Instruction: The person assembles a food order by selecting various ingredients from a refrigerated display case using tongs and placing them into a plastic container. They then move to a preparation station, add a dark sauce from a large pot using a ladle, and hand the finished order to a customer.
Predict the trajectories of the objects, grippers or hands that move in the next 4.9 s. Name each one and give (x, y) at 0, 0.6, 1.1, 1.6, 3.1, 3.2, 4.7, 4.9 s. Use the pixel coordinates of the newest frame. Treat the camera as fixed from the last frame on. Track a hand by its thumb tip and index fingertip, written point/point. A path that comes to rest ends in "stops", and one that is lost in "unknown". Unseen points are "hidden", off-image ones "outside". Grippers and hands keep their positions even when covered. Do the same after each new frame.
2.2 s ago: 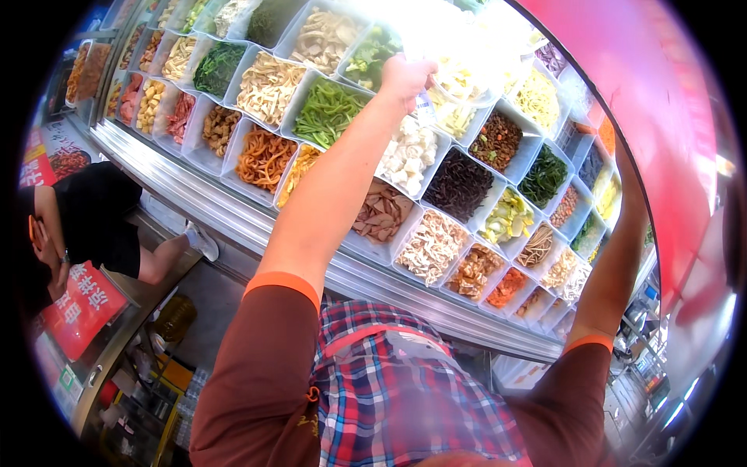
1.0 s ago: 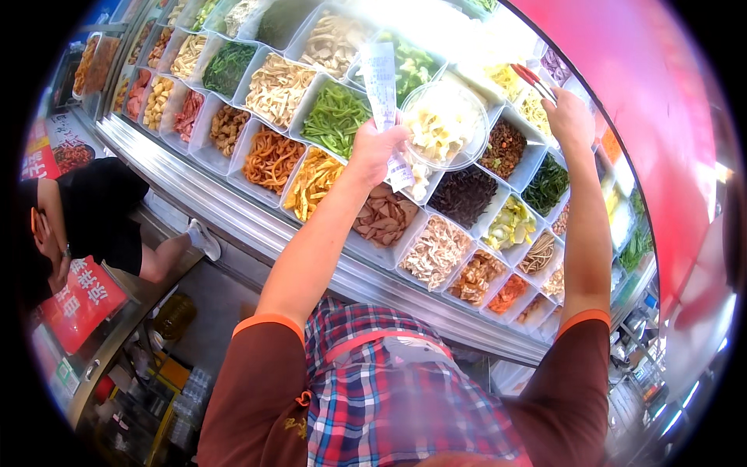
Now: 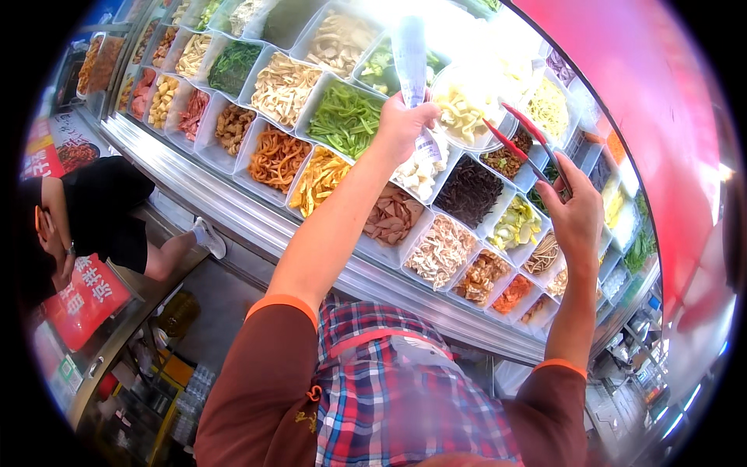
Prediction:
clear round plastic container: (473, 110) (443, 153) (395, 156) (371, 160) (384, 221) (384, 218) (330, 240) (339, 218)
paper order receipt: (411, 68) (382, 100) (320, 126) (303, 130) (313, 215) (320, 208) (251, 251) (258, 214)
red-tipped metal tongs: (531, 149) (465, 145) (528, 138) (483, 227) (452, 214) (452, 227) (480, 256) (478, 191)
left hand: (436, 108)/(430, 97) (409, 150)/(404, 138) (349, 170)/(342, 160) (327, 168)/(320, 158) (347, 243)/(335, 235) (349, 236)/(337, 226) (291, 265)/(283, 256) (297, 234)/(290, 224)
right hand: (551, 179)/(565, 151) (495, 174)/(497, 139) (539, 177)/(553, 153) (486, 251)/(497, 236) (459, 241)/(469, 221) (456, 252)/(468, 231) (483, 278)/(494, 258) (486, 218)/(503, 195)

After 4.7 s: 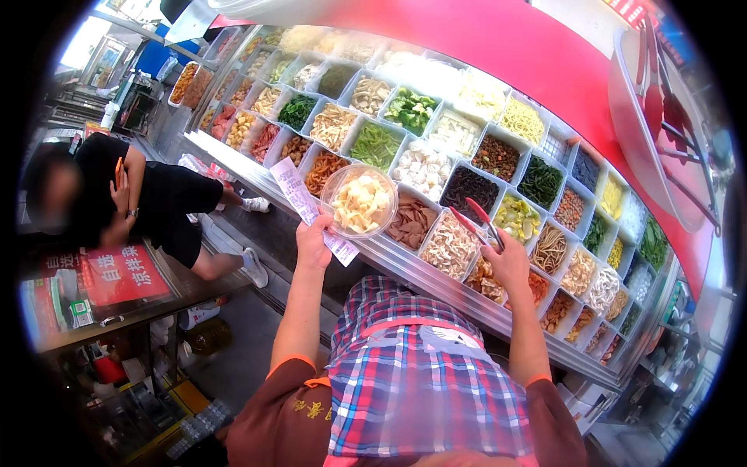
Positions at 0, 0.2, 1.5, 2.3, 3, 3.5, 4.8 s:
clear round plastic container: (360, 201) (367, 188) (364, 88) (350, 132) (378, 173) (395, 179) (485, 169)
paper order receipt: (303, 201) (313, 182) (342, 83) (316, 125) (329, 153) (348, 151) (444, 157)
red-tipped metal tongs: (481, 226) (464, 167) (397, 51) (365, 123) (376, 165) (387, 168) hidden
lotus root slices: hidden hidden (379, 49) (344, 138) (371, 183) (388, 187) (481, 170)
left hand: (330, 216)/(325, 210) (337, 198)/(333, 193) (353, 97)/(352, 96) (332, 147)/(330, 141) (350, 182)/(346, 173) (367, 185)/(367, 172) (465, 179)/(458, 172)
right hand: (486, 245)/(495, 229) (473, 184)/(484, 168) (410, 57)/(408, 43) (379, 131)/(381, 113) (398, 188)/(399, 161) (406, 189)/(406, 163) (556, 105)/(565, 101)

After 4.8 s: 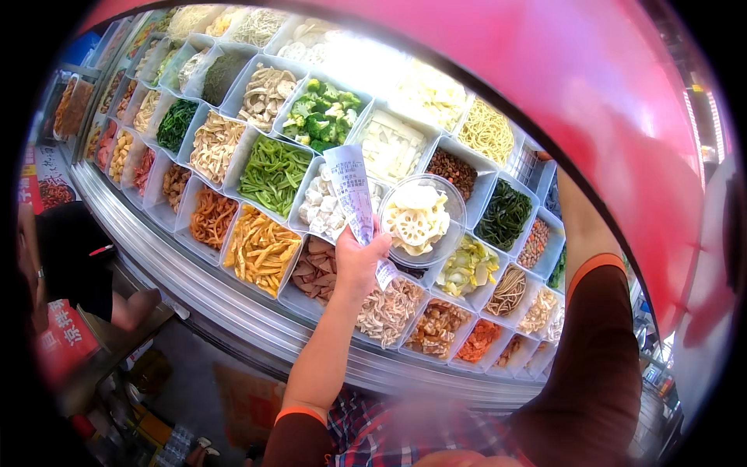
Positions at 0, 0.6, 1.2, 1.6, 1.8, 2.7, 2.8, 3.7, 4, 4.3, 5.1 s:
clear round plastic container: (420, 219) (418, 217) (408, 215) (406, 213) (407, 216) (411, 216) (411, 216) (334, 245) (213, 215) (149, 147) (139, 155)
paper order receipt: (355, 201) (351, 199) (339, 198) (336, 197) (336, 197) (340, 196) (340, 196) (257, 228) (172, 200) (143, 143) (139, 128)
red-tipped metal tongs: hidden hidden (500, 183) (484, 229) (468, 233) (419, 230) (419, 229) (375, 223) (180, 160) (88, 147) (96, 157)
red onion slices: hidden hidden (456, 175) (403, 221) (403, 225) (407, 232) (407, 232) (327, 255) (208, 225) (149, 148) (141, 132)
left hand: (387, 237)/(376, 225) (386, 237)/(376, 226) (380, 236)/(370, 224) (377, 235)/(368, 223) (378, 236)/(369, 225) (380, 234)/(373, 222) (380, 234)/(372, 222) (299, 267)/(289, 253) (196, 232)/(194, 222) (143, 143)/(149, 137) (138, 121)/(145, 119)
right hand: (530, 111)/(542, 105) (536, 104)/(543, 106) (531, 210)/(522, 203) (507, 264)/(509, 234) (493, 271)/(498, 236) (454, 262)/(455, 226) (454, 262)/(456, 226) (425, 266)/(426, 217) (200, 190)/(195, 138) (90, 153)/(96, 134) (97, 156)/(103, 149)

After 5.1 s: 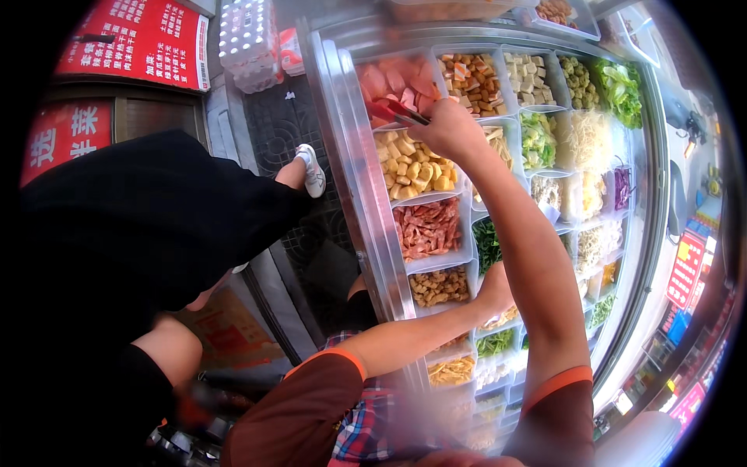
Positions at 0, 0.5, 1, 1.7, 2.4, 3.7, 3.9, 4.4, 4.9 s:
clear round plastic container: (504, 306) (526, 263) (514, 194) (523, 240) (526, 238) (518, 359) (498, 396) (477, 432) (475, 439)
paper order receipt: (513, 251) (513, 224) (451, 184) (496, 207) (497, 211) (497, 326) (478, 378) (472, 418) (478, 427)
red-tipped metal tongs: (403, 113) (439, 99) (571, 201) (432, 92) (440, 109) (532, 393) (504, 430) (488, 455) (484, 458)
red onion slices: (522, 288) (527, 268) (505, 210) (523, 247) (522, 248) hidden hidden (466, 433) (464, 440)
pink ham slices: (381, 109) (408, 75) (520, 186) (528, 216) (534, 244) (511, 371) (486, 406) (467, 438) (464, 446)
pink ham slices: hidden hidden hidden hidden (409, 107) (512, 356) (503, 392) (474, 426) (472, 435)
left hand: (532, 276)/(529, 271) (520, 267)/(512, 264) (487, 225)/(481, 219) (511, 252)/(505, 249) (512, 253)/(506, 251) (490, 362)/(490, 355) (473, 398)/(474, 393) (458, 432)/(464, 426) (459, 441)/(467, 435)
right hand: (416, 130)/(425, 123) (463, 125)/(460, 129) (584, 245)/(588, 229) (446, 104)/(463, 104) (462, 124)/(474, 123) (523, 418)/(540, 402) (498, 447)/(510, 434) (478, 466)/(491, 458) outside/(489, 462)

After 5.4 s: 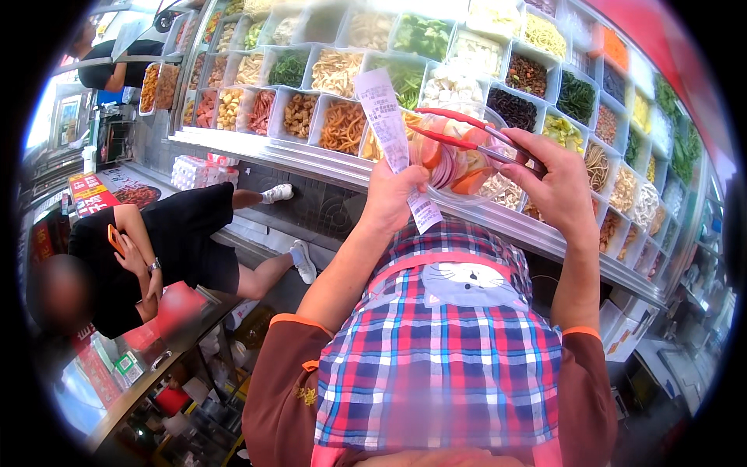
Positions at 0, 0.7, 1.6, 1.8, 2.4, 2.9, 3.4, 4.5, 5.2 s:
clear round plastic container: (455, 149) (465, 137) (382, 112) (427, 120) (464, 138) (419, 131) (431, 138) (422, 132) (423, 136)
paper order receipt: (386, 126) (395, 100) (335, 134) (373, 125) (415, 113) (362, 125) (376, 125) (365, 125) (367, 129)
red-tipped metal tongs: (473, 138) (554, 126) (552, 188) (541, 177) (512, 157) (496, 179) (528, 166) (525, 180) (517, 164)
red onion slices: (442, 166) (446, 144) (373, 132) (414, 133) (452, 142) (405, 142) (417, 147) (406, 141) (409, 144)
pink ham slices: (470, 179) (469, 163) (399, 126) (441, 138) hidden hidden hidden hidden hidden
pink ham slices: (427, 147) (435, 121) (361, 115) (404, 115) (444, 125) (395, 127) (406, 131) (407, 122) (408, 122)
brown braised meat pieces: hidden hidden hidden (519, 169) (476, 142) (428, 136) (441, 144) (431, 136) (432, 139)
left hand: (424, 174)/(424, 155) (426, 149)/(422, 141) (359, 142)/(353, 124) (400, 142)/(392, 134) (440, 146)/(436, 137) (392, 148)/(385, 147) (404, 154)/(398, 147) (396, 151)/(386, 145) (396, 152)/(388, 148)
right hand: (510, 170)/(509, 131) (564, 164)/(575, 141) (567, 205)/(571, 197) (554, 194)/(557, 189) (531, 183)/(529, 181) (518, 192)/(522, 185) (539, 186)/(539, 179) (543, 194)/(547, 193) (535, 177)/(540, 176)

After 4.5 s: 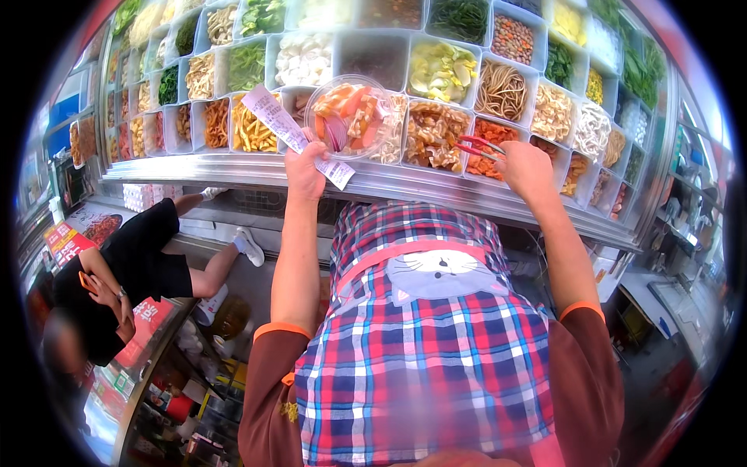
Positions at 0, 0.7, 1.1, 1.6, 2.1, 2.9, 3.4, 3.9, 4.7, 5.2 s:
clear round plastic container: (350, 117) (352, 121) (353, 119) (355, 126) (355, 126) (351, 125) (347, 123) (350, 120) (349, 129) (350, 136)
red-tipped metal tongs: (482, 148) (470, 131) (456, 155) (437, 127) (467, 130) (453, 135) (427, 152) (425, 150) (467, 147) (379, 145)
red onion slices: (334, 131) (338, 134) (340, 132) (341, 139) (341, 138) (337, 137) (335, 137) (336, 134) (337, 141) (338, 148)
left hand: (324, 145)/(313, 141) (325, 146)/(315, 143) (327, 145)/(316, 142) (328, 152)/(316, 151) (328, 151)/(316, 148) (325, 150)/(314, 149) (324, 149)/(313, 148) (325, 148)/(314, 146) (325, 153)/(316, 149) (326, 161)/(319, 150)
right hand: (505, 162)/(510, 160) (493, 144)/(500, 141) (485, 149)/(487, 147) (460, 137)/(468, 132) (489, 144)/(493, 152) (464, 151)/(466, 145) (438, 154)/(428, 165) (432, 145)/(420, 157) (479, 168)/(487, 157) (405, 171)/(410, 141)

